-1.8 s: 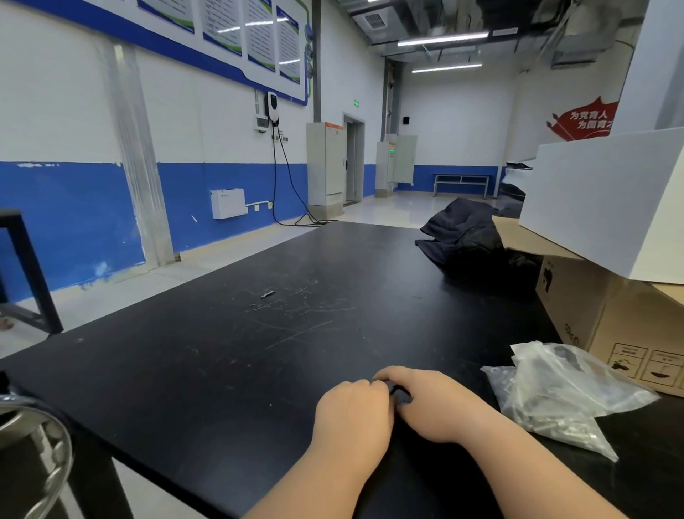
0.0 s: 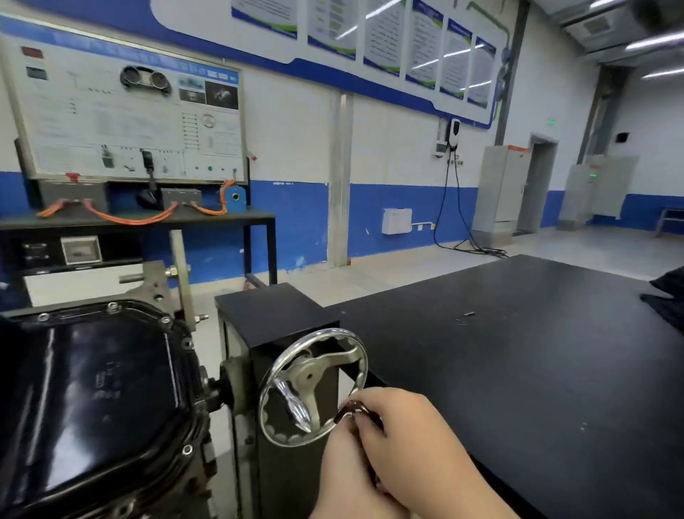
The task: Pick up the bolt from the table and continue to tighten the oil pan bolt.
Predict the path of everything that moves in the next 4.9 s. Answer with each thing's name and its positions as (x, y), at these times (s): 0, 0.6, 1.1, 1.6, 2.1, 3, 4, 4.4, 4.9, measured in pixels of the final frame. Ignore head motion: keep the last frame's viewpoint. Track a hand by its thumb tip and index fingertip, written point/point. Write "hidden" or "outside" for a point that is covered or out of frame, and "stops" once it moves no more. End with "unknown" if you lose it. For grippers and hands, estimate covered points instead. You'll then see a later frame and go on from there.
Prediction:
black L-shaped hex key: hidden hidden hidden hidden hidden outside outside (108, 518) (120, 514)
silver socket-head bolt: hidden hidden hidden hidden hidden outside (108, 515) (97, 518) outside

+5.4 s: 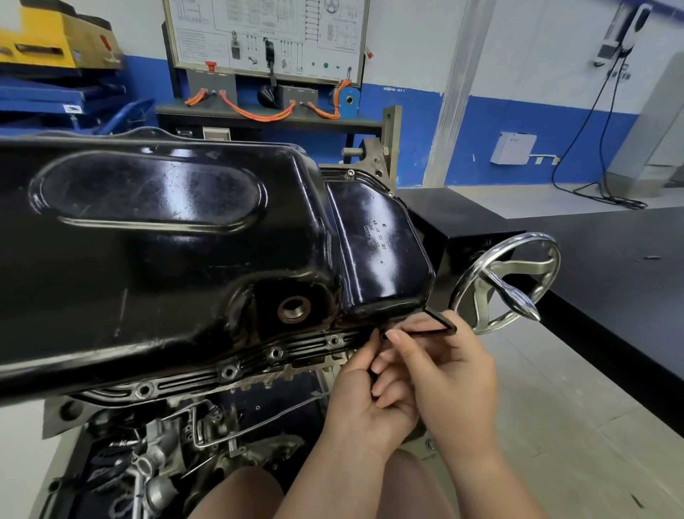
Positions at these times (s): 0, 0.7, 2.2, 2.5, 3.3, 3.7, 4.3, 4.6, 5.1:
black L-shaped hex key: (430, 332) (431, 336) (429, 319) (428, 333) (417, 325) (427, 321) (430, 323) (427, 338) (425, 333)
left hand: (384, 331)/(395, 341) (384, 329)/(390, 347) (382, 331)/(390, 343) (383, 336)/(389, 349) stops
right hand: (389, 331)/(401, 333) (399, 334)/(407, 323) (409, 330)/(410, 314) (393, 335)/(400, 329) (403, 332)/(385, 317) (404, 328)/(403, 311) (414, 330)/(407, 294) (393, 334)/(403, 334) (389, 331)/(398, 330)

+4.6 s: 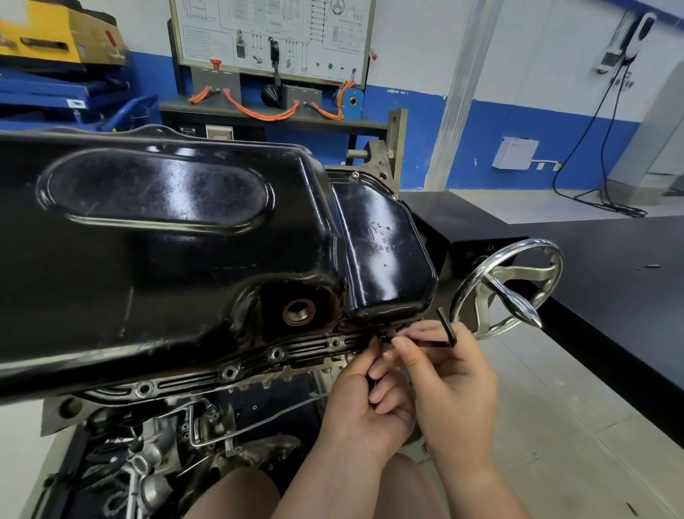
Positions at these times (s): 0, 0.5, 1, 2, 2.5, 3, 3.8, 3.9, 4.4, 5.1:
black L-shaped hex key: (430, 342) (428, 338) (424, 338) (417, 328) (424, 332) (426, 333) (437, 351) (445, 353) (431, 344) (438, 355)
left hand: (384, 339)/(392, 349) (382, 337)/(387, 352) (382, 340)/(385, 354) (384, 347)/(384, 357) (384, 345)/(388, 356) (389, 346)/(391, 355) (392, 331)/(390, 365) (397, 335)/(401, 359) (400, 334)/(412, 348) (401, 333)/(406, 360)
right hand: (395, 338)/(406, 339) (391, 335)/(401, 335) (394, 333)/(401, 331) (408, 328)/(400, 320) (411, 329)/(402, 318) (410, 333)/(402, 318) (404, 356)/(401, 325) (410, 352)/(405, 330) (413, 348)/(407, 321) (408, 355)/(399, 334)

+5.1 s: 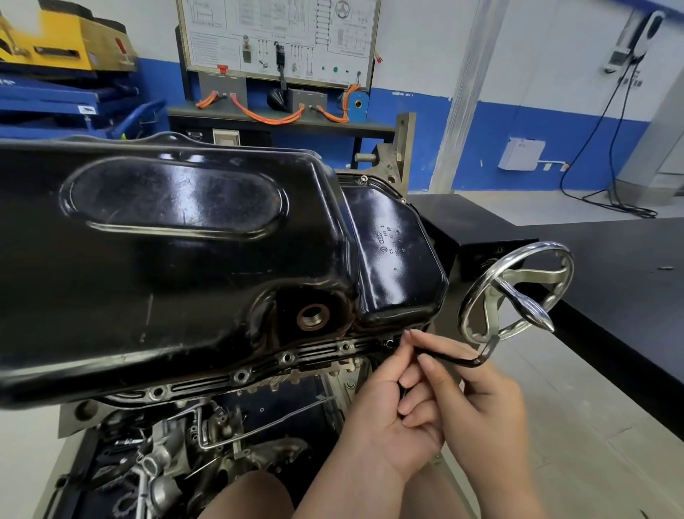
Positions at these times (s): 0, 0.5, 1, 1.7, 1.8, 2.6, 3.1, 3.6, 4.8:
black L-shaped hex key: (449, 358) (449, 351) (445, 345) (431, 343) (426, 345) (447, 347) (390, 399) (375, 421) (440, 363)
handful of dark bolts: hidden hidden hidden hidden hidden hidden (371, 412) (364, 484) (343, 410)
left hand: (411, 337)/(417, 363) (412, 335)/(415, 361) (411, 337)/(420, 351) (411, 335)/(417, 348) (410, 335)/(416, 354) (411, 334)/(420, 347) (390, 366)/(399, 367) (389, 444)/(403, 455) (355, 345)/(363, 353)
right hand: (418, 358)/(410, 338) (416, 353)/(409, 337) (412, 344)/(419, 331) (429, 349)/(450, 334) (428, 346)/(454, 341) (422, 339)/(413, 342) (375, 425)/(367, 396) (363, 431)/(357, 421) (462, 348)/(427, 360)

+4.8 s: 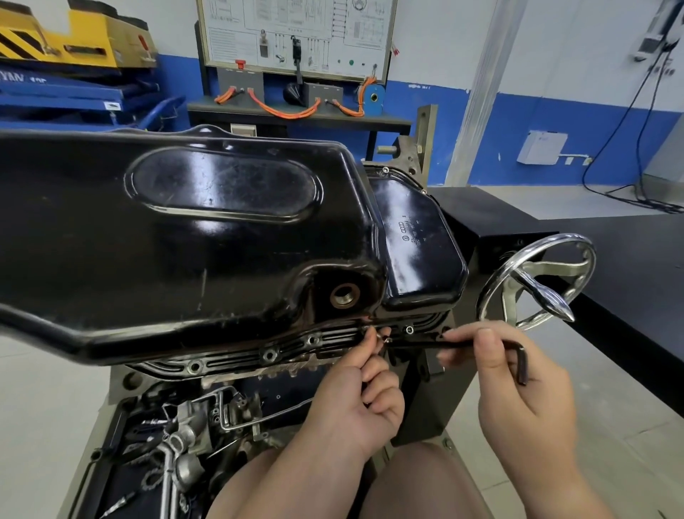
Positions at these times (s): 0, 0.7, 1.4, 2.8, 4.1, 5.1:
black L-shaped hex key: (462, 345) (450, 362) (447, 363) (438, 329) (419, 326) (441, 338)
left hand: (376, 329)/(384, 337) (372, 329)/(375, 351) (376, 333)/(383, 346) (375, 331)/(384, 340) (376, 327)/(383, 339) (388, 324)/(393, 339)
right hand: (484, 330)/(448, 342) (440, 350)/(417, 348) (436, 351)/(413, 350) (421, 328)/(402, 320) (406, 329)/(387, 307) (412, 339)/(403, 296)

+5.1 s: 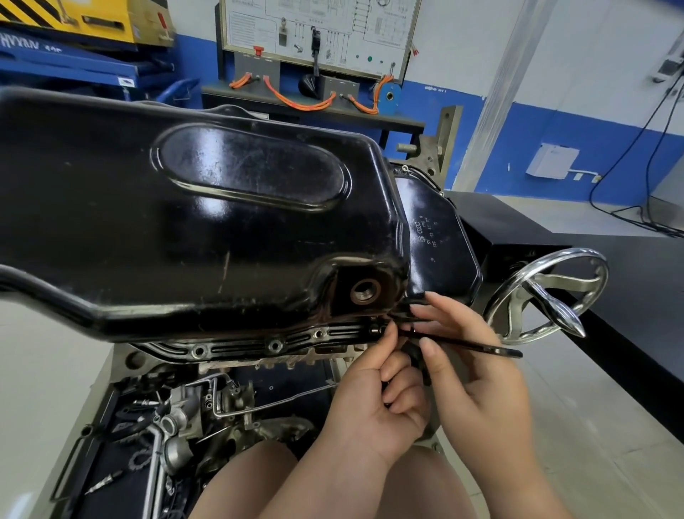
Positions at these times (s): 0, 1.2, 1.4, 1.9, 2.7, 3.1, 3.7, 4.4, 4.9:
black L-shaped hex key: (455, 342) (436, 327) (433, 336) (440, 335) (429, 332) (422, 330) (429, 335) (440, 335) (435, 338)
left hand: (398, 324)/(403, 340) (398, 325)/(402, 341) (397, 329)/(403, 344) (397, 328)/(410, 344) (395, 325)/(404, 350) (393, 325)/(398, 362) (398, 326)/(403, 359) (400, 332)/(400, 363) (401, 333)/(394, 373)
right hand: (424, 341)/(420, 296) (417, 328)/(406, 312) (398, 332)/(408, 331) (402, 332)/(419, 330) (408, 333)/(405, 324) (413, 331)/(405, 305) (404, 336)/(398, 327) (397, 332)/(406, 337) (405, 332)/(410, 332)

